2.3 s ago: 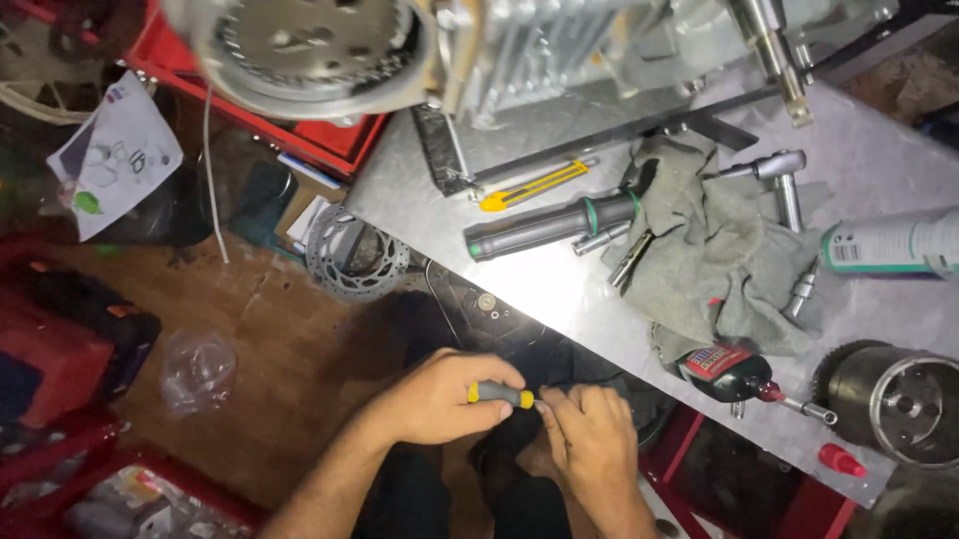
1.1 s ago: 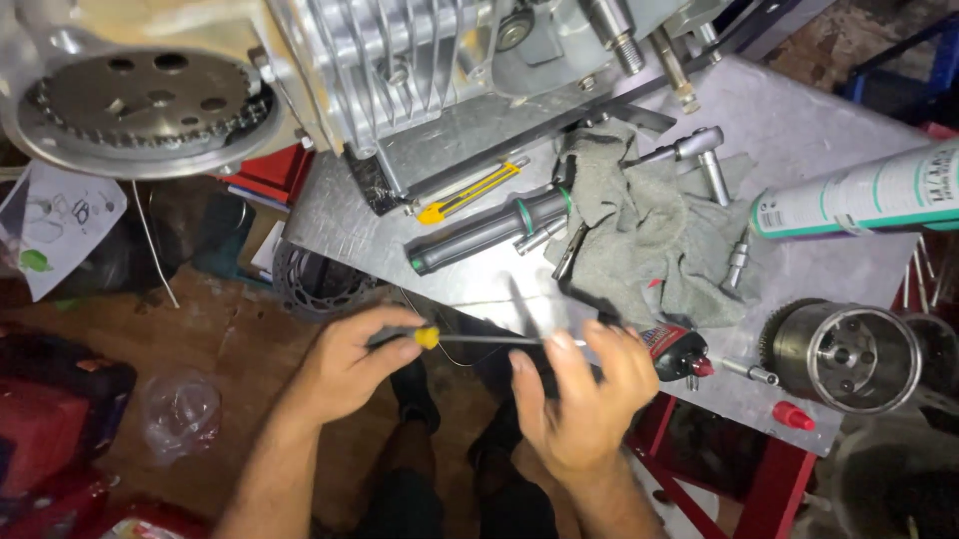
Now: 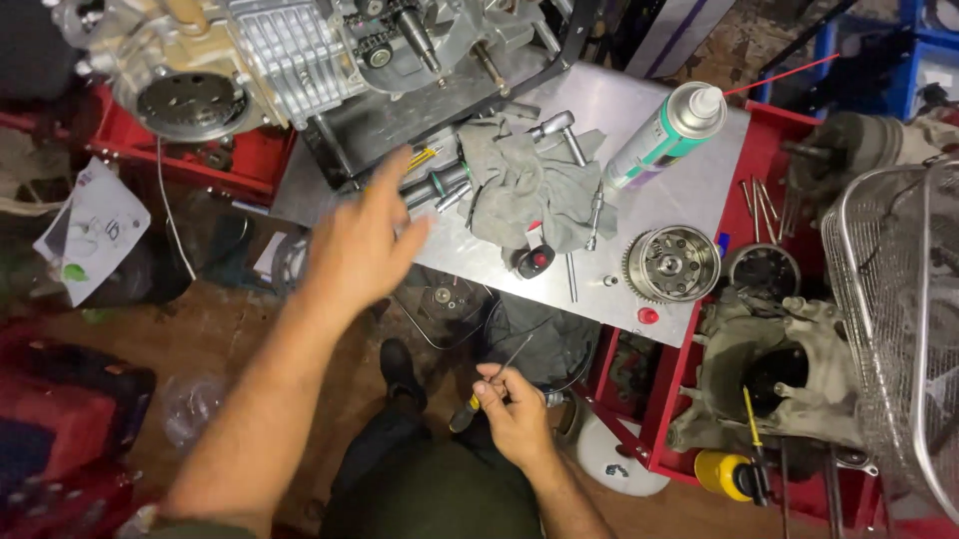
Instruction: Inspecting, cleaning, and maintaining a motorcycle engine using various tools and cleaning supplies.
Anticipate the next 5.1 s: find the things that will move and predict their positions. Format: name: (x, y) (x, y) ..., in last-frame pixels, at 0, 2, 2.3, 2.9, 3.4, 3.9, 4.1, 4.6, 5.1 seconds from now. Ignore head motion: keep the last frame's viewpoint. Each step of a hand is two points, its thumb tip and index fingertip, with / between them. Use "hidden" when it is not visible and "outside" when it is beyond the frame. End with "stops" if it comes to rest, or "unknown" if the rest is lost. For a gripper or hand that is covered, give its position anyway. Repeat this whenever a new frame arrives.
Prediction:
grey and yellow screwdriver: (482, 394) (415, 395) (439, 434) (481, 323) (540, 167) (557, 178) stops
black bottle with red nozzle: (533, 258) (533, 258) (533, 258) (533, 258) (533, 258) (542, 268) (554, 270) (674, 201) (674, 203)
left hand: (430, 221)/(406, 151) (231, 96)/(219, 90) (362, 123)/(351, 117) (413, 103)/(371, 2) (432, 113)/(381, 7) (421, 107)/(376, 43) (416, 110)/(361, 29) (417, 115)/(371, 6) (421, 121)/(393, 60)
right hand: (479, 387)/(480, 370) (412, 390)/(413, 382) (436, 422)/(438, 413) (570, 183)/(576, 176) (544, 174)/(555, 153) (511, 287)/(570, 254) (531, 282)/(579, 254) (646, 213)/(703, 192) (673, 235)/(724, 216)

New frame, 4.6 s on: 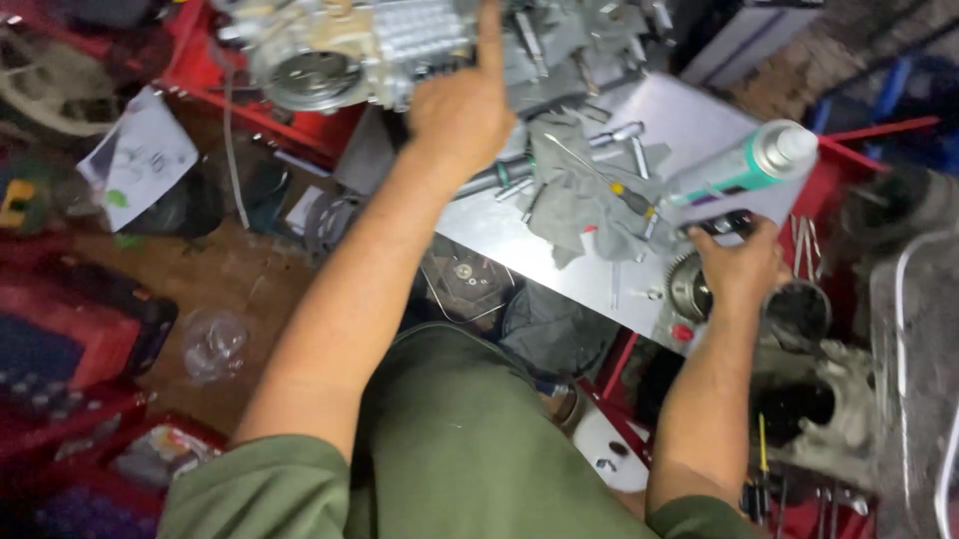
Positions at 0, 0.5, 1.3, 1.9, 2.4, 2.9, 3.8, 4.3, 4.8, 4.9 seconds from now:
left hand: (505, 110)/(485, 3) (507, 117)/(493, 55) (573, 159)/(580, 157) (546, 191)/(560, 135) (470, 423)/(463, 404) (569, 506)/(561, 485) outside outside outside outside
right hand: (692, 233)/(751, 221) (718, 260)/(772, 252) (548, 357)/(568, 346) (464, 429)/(485, 424) outside outside outside outside outside outside

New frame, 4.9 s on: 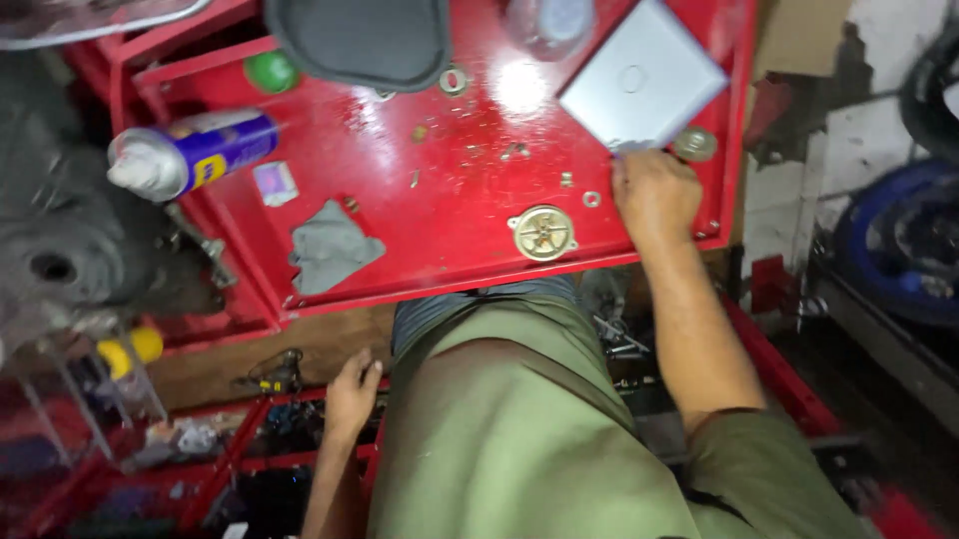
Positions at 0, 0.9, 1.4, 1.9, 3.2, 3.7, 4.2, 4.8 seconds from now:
small grey rag: (330, 247) (284, 314) (315, 280) (480, 212) stops
small metal bolts: hidden hidden hidden hidden (512, 148) (512, 148) (517, 149) (393, 388)
left hand: (377, 359)/(367, 349) (230, 358)/(229, 353) (349, 338)/(350, 319) (420, 338)/(410, 307) unknown
right hand: (618, 164)/(629, 165) (570, 175)/(578, 151) (415, 114)/(412, 67) (606, 190)/(619, 165) unknown

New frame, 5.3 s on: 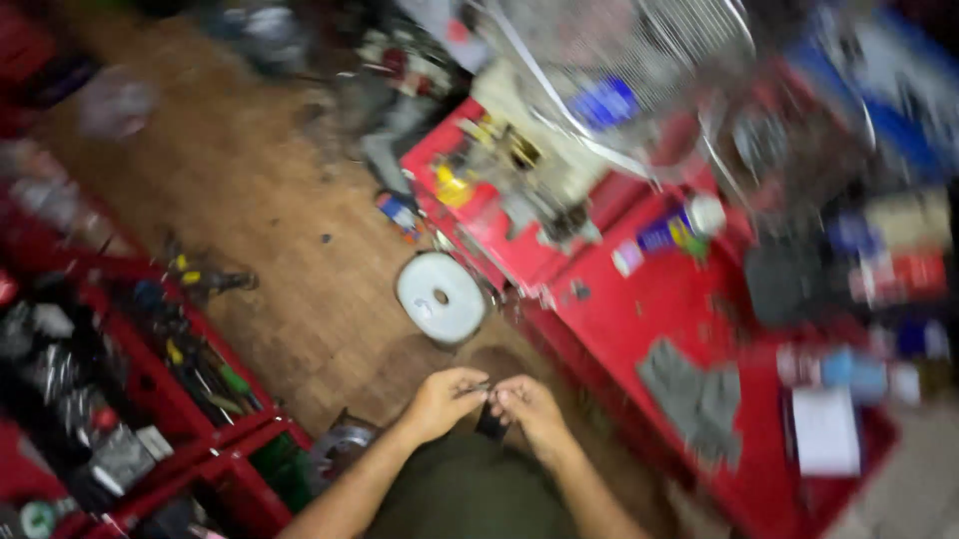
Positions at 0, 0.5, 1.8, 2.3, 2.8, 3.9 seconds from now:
small metal bolts: (482, 389) (322, 318) outside outside outside outside
left hand: (485, 397)/(485, 380) (327, 310)/(325, 301) outside outside outside outside
right hand: (501, 396)/(498, 395) (402, 259)/(407, 252) unknown

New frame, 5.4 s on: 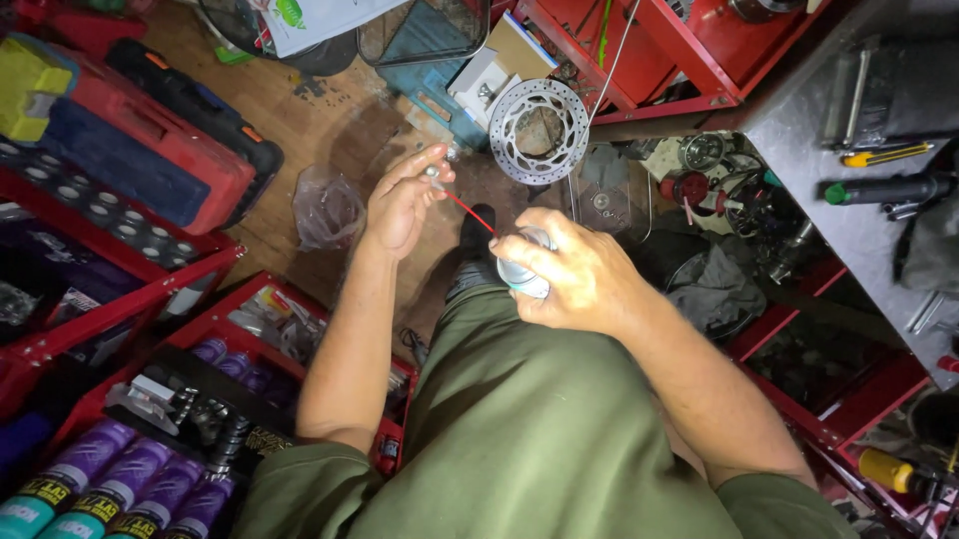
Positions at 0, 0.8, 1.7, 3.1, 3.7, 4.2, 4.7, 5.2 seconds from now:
white and teal spray can with red straw: (526, 264) (537, 256) (714, 300) outside outside stops
grey cleaning rag: (935, 247) (935, 247) (935, 247) (935, 247) (955, 238) (944, 364) (871, 385) (835, 362)
left hand: (427, 181)/(440, 149) (454, 182)/(449, 162) (451, 188)/(440, 174) (502, 324)/(486, 317) (672, 281)/(663, 262) (849, 338)/(872, 328) (892, 380)/(942, 360) (854, 321)/(863, 302)
right hand: (514, 286)/(502, 247) (528, 278)/(520, 238) (717, 316)/(782, 276) outside (939, 273)/outside (933, 374)/(943, 366) (883, 365)/(869, 362) (888, 350)/(900, 340)

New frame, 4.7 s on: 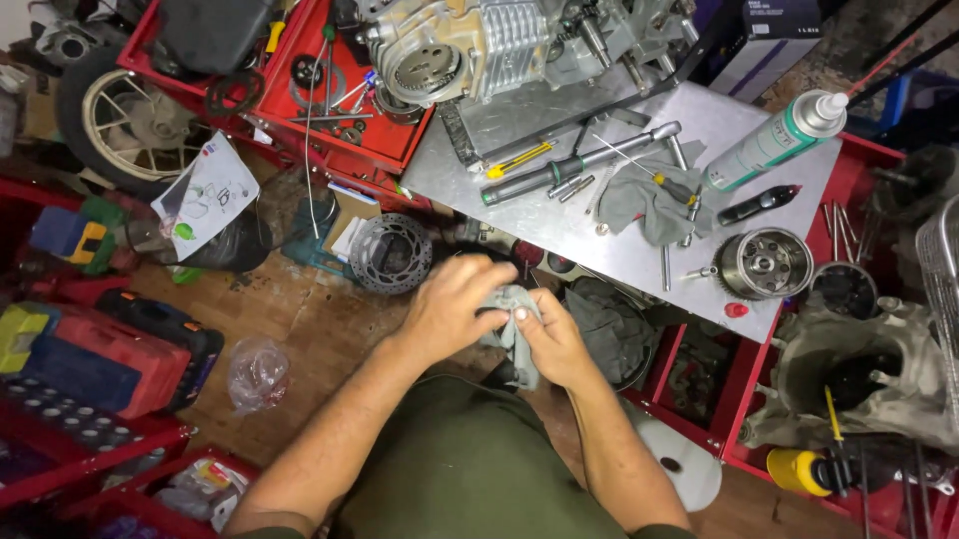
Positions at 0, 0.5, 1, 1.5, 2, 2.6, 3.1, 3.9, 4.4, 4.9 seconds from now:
grey cleaning rag: (512, 329) (483, 320) (439, 248) (455, 236) (476, 238) (453, 220) (428, 215) (431, 212) (380, 153) (386, 138)
left hand: (509, 314)/(514, 277) (473, 278)/(489, 262) (449, 210)/(458, 223) (456, 214)/(468, 197) (459, 209)/(466, 206) (458, 202)/(458, 214) (436, 188)/(433, 201) (428, 187)/(435, 195) (354, 155)/(349, 147) (371, 154)/(354, 162)
right hand: (522, 308)/(516, 311) (509, 291)/(514, 279) (458, 211)/(465, 215) (486, 181)/(495, 176) (525, 185)/(533, 175) (453, 202)/(454, 210) (448, 203)/(453, 194) (444, 204)/(446, 198) (435, 98)/(443, 94) (425, 80)/(429, 79)

